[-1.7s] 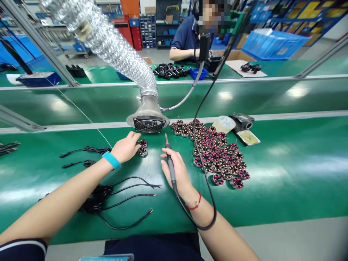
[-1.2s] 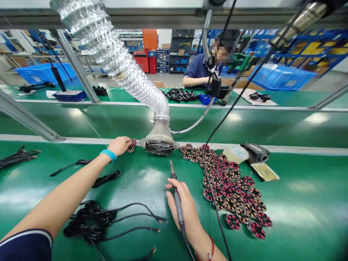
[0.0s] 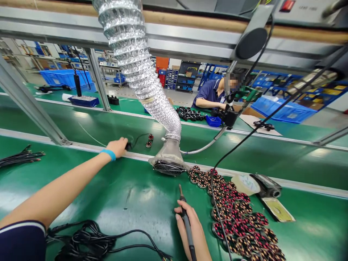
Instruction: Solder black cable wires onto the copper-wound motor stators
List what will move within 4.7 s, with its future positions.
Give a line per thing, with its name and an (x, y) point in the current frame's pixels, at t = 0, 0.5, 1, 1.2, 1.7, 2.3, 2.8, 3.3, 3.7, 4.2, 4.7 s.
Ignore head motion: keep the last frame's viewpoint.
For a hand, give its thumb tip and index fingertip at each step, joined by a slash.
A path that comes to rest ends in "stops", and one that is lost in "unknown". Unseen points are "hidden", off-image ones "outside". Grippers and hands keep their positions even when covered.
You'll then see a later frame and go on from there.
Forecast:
soldering iron: (187, 225) (189, 232) (178, 231) (180, 230) (185, 233) (218, 260) outside (232, 246) (197, 233) (174, 218) (185, 222)
pink-wound motor stator: hidden hidden hidden hidden hidden (206, 229) (206, 229) (216, 232) (186, 219) (168, 211) (165, 214)
coiled black cable: hidden hidden hidden hidden (90, 243) (113, 204) (110, 200) stops
coiled black cable: hidden hidden hidden hidden hidden (71, 248) (102, 225) (100, 210) stops
thin silver solder wire: (91, 135) (104, 143) (123, 157) (127, 173) stops
left hand: (128, 148)/(126, 143) (129, 178)/(125, 182) (164, 223)/(156, 229) (146, 215)/(139, 221) (83, 237)/(91, 233) (110, 205)/(116, 198) (106, 228)/(114, 219) (151, 222)/(149, 223) (164, 204)/(161, 213) (163, 209)/(154, 215) (162, 220)/(160, 209)
right hand: (180, 215)/(177, 203) (179, 217)/(175, 206) (168, 225)/(168, 209) (170, 225)/(170, 210) (172, 223)/(173, 208) (200, 243)/(202, 223) (208, 246)/(209, 227) (222, 238)/(217, 222) (192, 225)/(187, 208) (166, 216)/(167, 198) (177, 219)/(178, 200)

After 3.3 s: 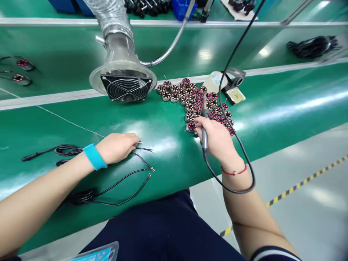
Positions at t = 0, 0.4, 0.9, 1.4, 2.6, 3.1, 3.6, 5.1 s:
soldering iron: (204, 130) (176, 135) (155, 134) (165, 132) (159, 134) (168, 130) (164, 131) (167, 128)
pink-wound motor stator: (192, 128) (166, 130) (147, 132) (146, 136) (144, 137) (147, 137) (149, 138) (153, 132)
coiled black cable: (70, 150) (70, 150) (70, 150) (70, 150) (70, 150) (70, 150) (70, 150) (78, 150)
left hand: (134, 146)/(134, 148) (140, 127)/(141, 136) (141, 132)/(136, 140) (144, 140)/(140, 134) (145, 140)/(146, 133) (145, 140)/(148, 132) (146, 141)/(150, 133) (143, 149)/(142, 148)
right hand: (197, 129)/(193, 120) (171, 131)/(164, 121) (147, 136)/(143, 122) (157, 133)/(154, 119) (148, 136)/(146, 122) (156, 130)/(157, 116) (152, 131)/(151, 117) (155, 134)/(156, 113)

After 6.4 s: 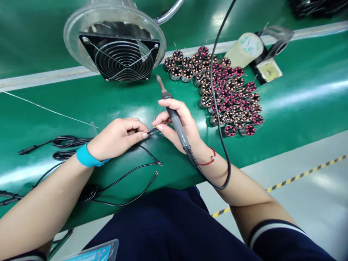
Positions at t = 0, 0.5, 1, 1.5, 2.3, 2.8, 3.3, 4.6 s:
soldering iron: (177, 125) (173, 126) (175, 128) (173, 128) (195, 145) (207, 152) (207, 151) (167, 125)
left hand: (148, 135)/(147, 137) (146, 125)/(145, 112) (146, 129)/(145, 126) (151, 129)/(149, 134) (149, 126)/(146, 129) (148, 125)/(147, 127) (149, 124)/(147, 127) (145, 123)/(145, 122)
right hand: (158, 126)/(159, 104) (155, 128)/(156, 106) (155, 128)/(158, 110) (155, 129)/(159, 113) (175, 135)/(175, 126) (179, 139)/(178, 137) (180, 139)/(179, 134) (160, 123)/(151, 107)

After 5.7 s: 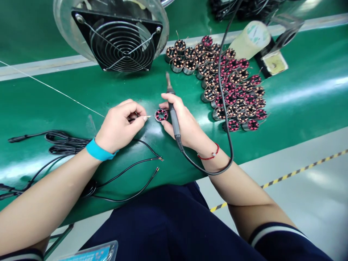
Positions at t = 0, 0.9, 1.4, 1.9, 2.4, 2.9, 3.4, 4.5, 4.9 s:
soldering iron: (173, 116) (211, 155) (211, 154) (206, 153) (168, 123) (171, 125) (171, 125) (214, 144) (213, 144)
pink-wound motor stator: (161, 115) (152, 123) stops
right hand: (164, 120)/(160, 95) (180, 143)/(181, 136) (180, 141)/(181, 135) (180, 138)/(182, 128) (162, 121)/(153, 102) (158, 122)/(156, 101) (155, 123)/(153, 102) (180, 133)/(181, 125) (179, 133)/(180, 125)

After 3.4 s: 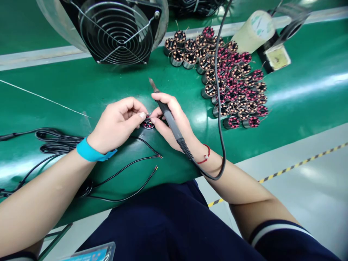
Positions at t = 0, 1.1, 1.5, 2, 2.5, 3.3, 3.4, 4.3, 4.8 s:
soldering iron: (171, 122) (216, 142) (216, 142) (216, 141) (196, 134) (229, 136) (210, 128) (172, 119) (168, 120)
left hand: (146, 116)/(145, 117) (146, 115)/(145, 119) (146, 114)/(144, 119) (145, 114)/(145, 118) (146, 114)/(145, 118) (146, 114)/(144, 118) (146, 113)/(144, 118) (148, 116)/(144, 122) (149, 119)/(145, 124)
right hand: (154, 120)/(152, 97) (180, 131)/(181, 122) (179, 130)/(180, 122) (178, 130)/(179, 122) (169, 122)/(165, 109) (184, 119)/(181, 110) (174, 116)/(172, 98) (161, 117)/(157, 95) (158, 123)/(152, 99)

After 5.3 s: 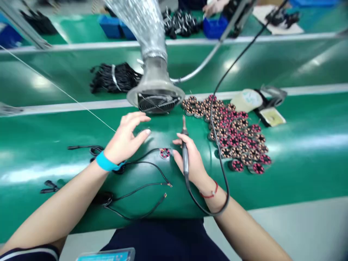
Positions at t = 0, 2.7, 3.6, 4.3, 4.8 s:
soldering iron: (185, 152) (204, 139) (181, 155) (177, 154) (192, 158)
pink-wound motor stator: (165, 154) (165, 154) (164, 152) (164, 145) (154, 129)
coiled black cable: (115, 168) (115, 168) (115, 168) (115, 168) (107, 164)
tied bundle of black cables: (115, 78) outside outside outside hidden
thin silver solder wire: (63, 92) (63, 92) (86, 120) (24, 143) (84, 132)
left hand: (146, 127)/(146, 119) outside (135, 129)/(134, 133) (88, 152)/(91, 152) (144, 158)/(141, 164)
right hand: (174, 151)/(176, 135) (190, 140)/(194, 127) (171, 155)/(170, 142) (166, 153)/(167, 138) (186, 154)/(180, 144)

